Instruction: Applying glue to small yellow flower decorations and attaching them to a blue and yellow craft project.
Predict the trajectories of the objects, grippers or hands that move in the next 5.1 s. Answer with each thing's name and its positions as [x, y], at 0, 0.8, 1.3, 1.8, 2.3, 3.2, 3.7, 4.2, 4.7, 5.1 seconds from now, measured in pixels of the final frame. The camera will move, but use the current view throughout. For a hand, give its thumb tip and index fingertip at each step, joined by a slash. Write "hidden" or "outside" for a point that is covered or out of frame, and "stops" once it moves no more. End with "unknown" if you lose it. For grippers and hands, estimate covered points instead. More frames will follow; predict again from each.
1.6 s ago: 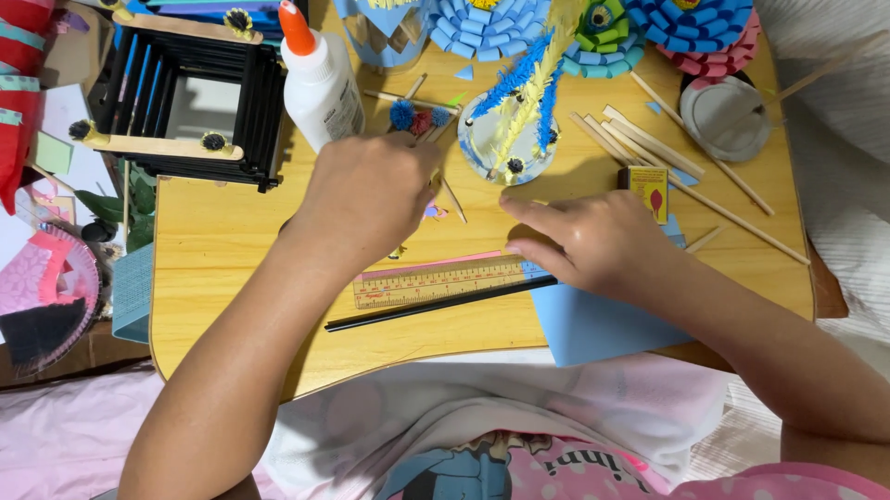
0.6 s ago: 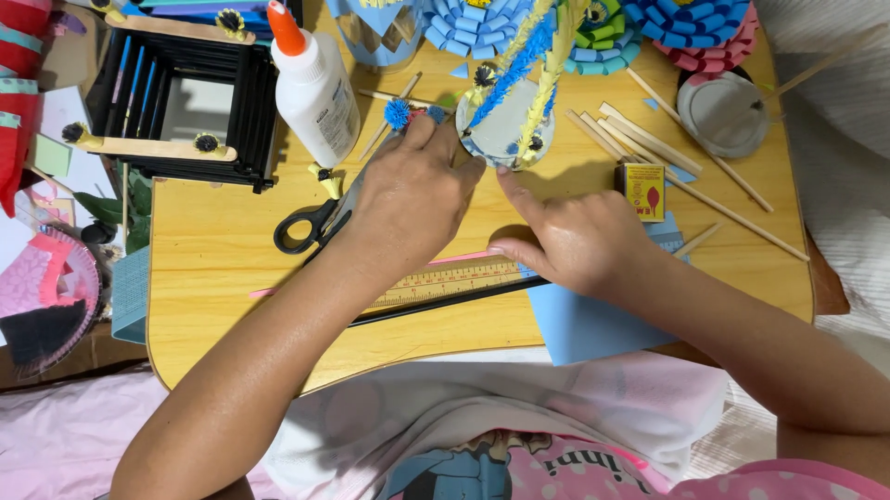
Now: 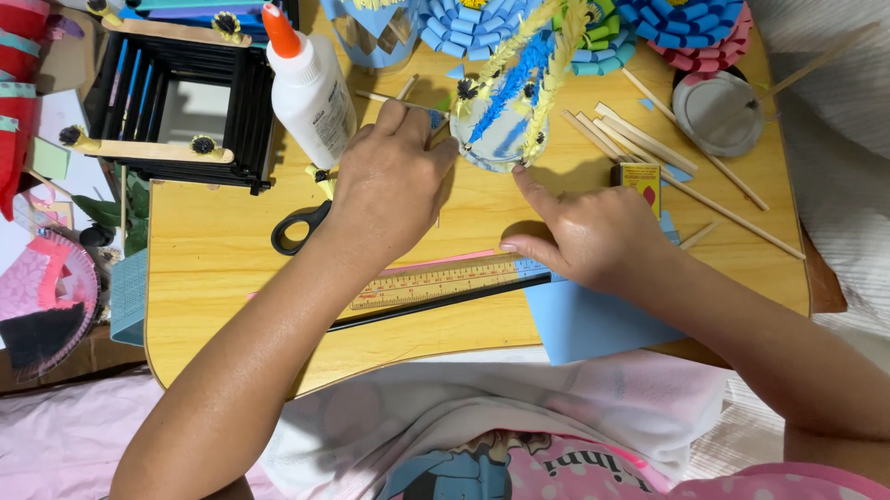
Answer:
round craft with blue and yellow fringed arches: [506, 111] [513, 111] [520, 115] stops
left hand: [439, 166]/[448, 152] [451, 159]/[458, 144] [438, 166]/[453, 145] [408, 168]/[412, 165] [415, 165]/[437, 155] [421, 169]/[428, 178] [468, 199]/[483, 205] [473, 203]/[489, 194] [467, 200]/[479, 199] [475, 212]/[477, 211]
right hand: [514, 241]/[523, 173] [502, 239]/[514, 169] [516, 247]/[517, 179] [518, 233]/[510, 205] [491, 232]/[484, 213] [472, 230]/[460, 233] [480, 227]/[486, 198] [482, 219]/[484, 196] [486, 220]/[487, 196] [481, 227]/[484, 198]

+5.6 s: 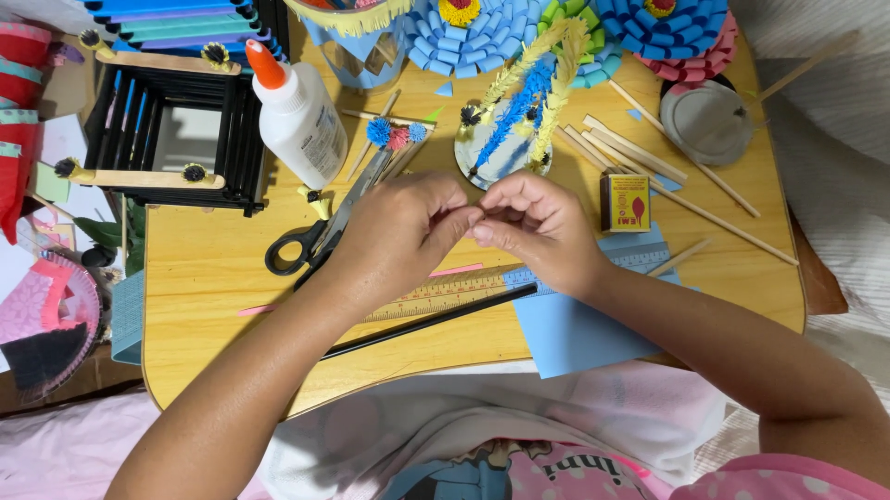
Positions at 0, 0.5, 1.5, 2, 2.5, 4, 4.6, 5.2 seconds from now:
small yellow paper flower with black center: [481, 212] [480, 216] [479, 213] [478, 220] [468, 227] [467, 225] [460, 233] [462, 232]
white glue bottle with orange cap: [299, 119] [299, 119] [299, 119] [299, 119] [299, 119] [299, 119] [293, 117] [373, 155]
long black paper strip: [426, 322] [426, 322] [426, 322] [426, 322] [426, 322] [446, 274] [401, 281] [401, 281]
left hand: [471, 211]/[460, 226] [465, 214]/[459, 219] [469, 210]/[448, 232] [471, 209]/[436, 241] [420, 184]/[414, 209] [424, 286]/[411, 281] [335, 158]/[258, 141] [428, 164]/[419, 189]
right hand: [476, 232]/[480, 208] [474, 232]/[477, 205] [480, 238]/[484, 198] [499, 214]/[482, 211] [481, 233]/[472, 213] [478, 235]/[468, 217] [469, 247]/[457, 222] [470, 238]/[461, 227]

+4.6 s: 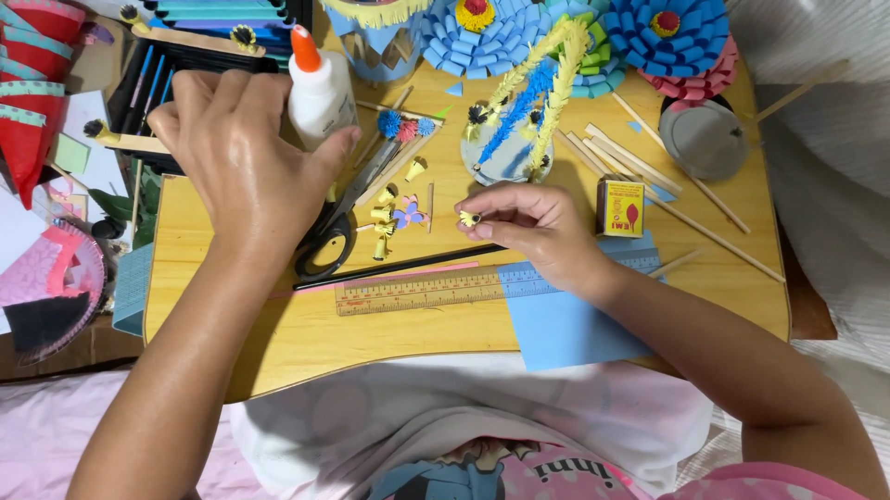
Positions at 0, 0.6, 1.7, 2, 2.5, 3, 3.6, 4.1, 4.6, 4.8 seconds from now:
white glue bottle with orange cap: [321, 94] [395, 128] [433, 92] [431, 92] [432, 91] [429, 91] [413, 93] [357, 96] [327, 91] [325, 95]
left hand: [356, 138]/[286, 114] [445, 142]/[435, 164] [472, 144]/[470, 139] [475, 142]/[468, 143] [472, 140]/[469, 138] [476, 137]/[468, 142] [467, 122]/[449, 141] [361, 125]/[349, 87] [340, 118]/[303, 96] [343, 125]/[296, 105]

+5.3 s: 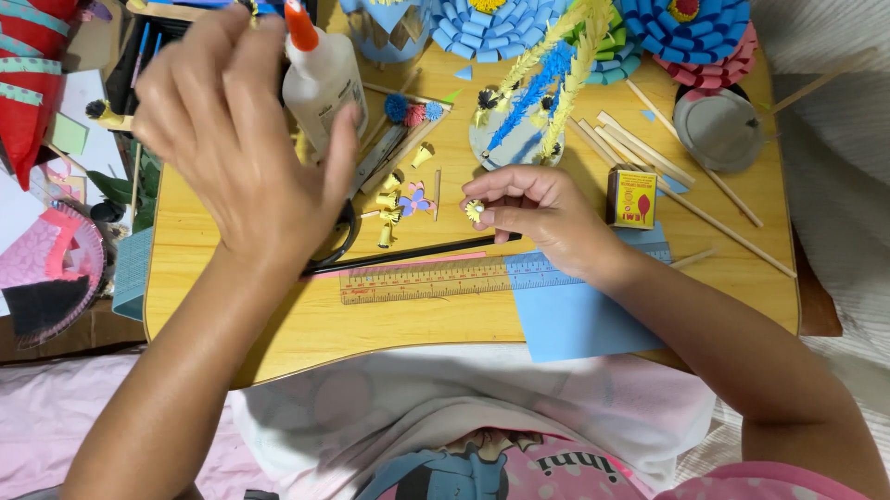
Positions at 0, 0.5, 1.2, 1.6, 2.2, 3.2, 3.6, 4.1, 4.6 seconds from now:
small yellow paper flower with black center: [474, 210] [483, 216] [472, 167] [487, 148] [493, 158] [497, 160] [486, 149] [480, 134] [484, 154]
left hand: [347, 109]/[269, 21] [470, 211]/[458, 214] [455, 171]/[459, 167] [476, 143]/[480, 150] [486, 151]/[480, 160] [492, 155]/[484, 163] [476, 143]/[473, 152] [469, 126]/[464, 137] [473, 146]/[470, 156]
right hand: [483, 219]/[468, 193] [494, 225]/[473, 171] [513, 249]/[493, 215] [510, 246]/[508, 181] [500, 244]/[516, 165] stops

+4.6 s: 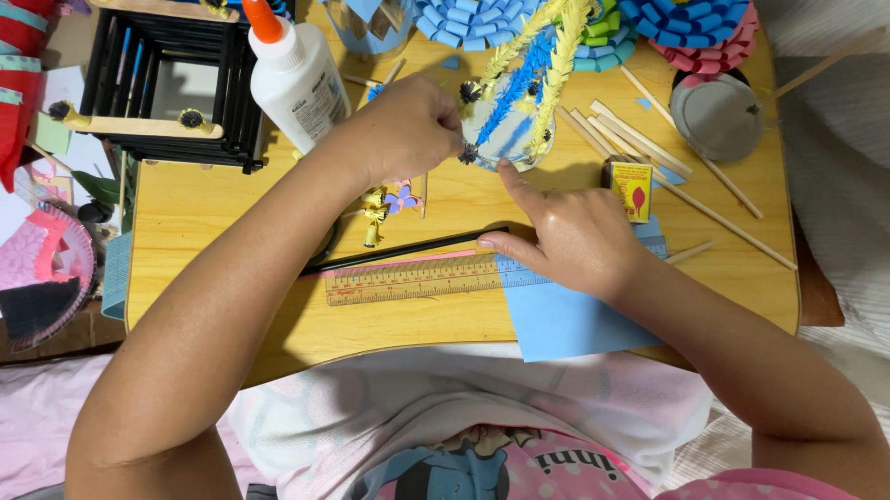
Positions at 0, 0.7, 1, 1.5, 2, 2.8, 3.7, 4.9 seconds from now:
left hand: [456, 146]/[453, 156] [463, 151]/[453, 162] [447, 136]/[447, 146] [456, 133]/[457, 141] [455, 137]/[455, 147] [457, 135]/[456, 147] [452, 137]/[441, 153] [445, 145]/[467, 127]

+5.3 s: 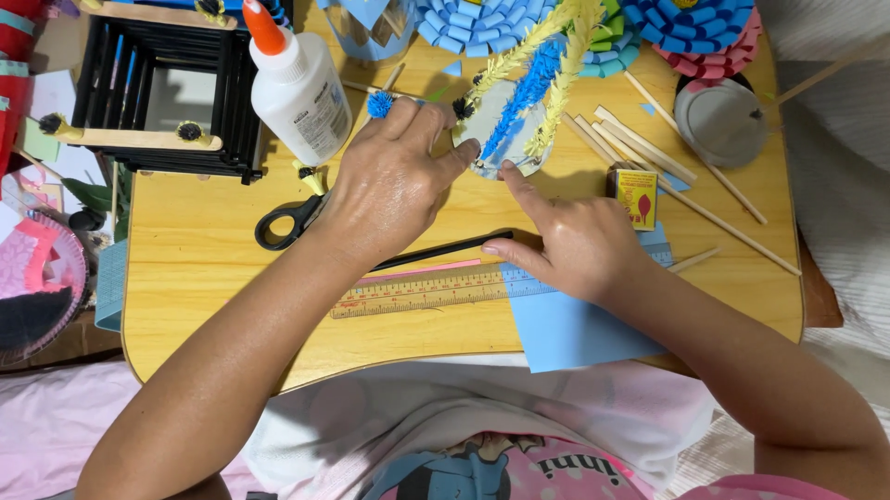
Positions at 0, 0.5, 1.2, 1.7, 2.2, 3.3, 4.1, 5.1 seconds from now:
left hand: [447, 158]/[474, 136] [455, 150]/[475, 134] [449, 140]/[446, 166] [453, 140]/[450, 161] [437, 141]/[447, 163] [406, 142]/[427, 134] [431, 163]/[477, 131] [433, 164]/[477, 138]

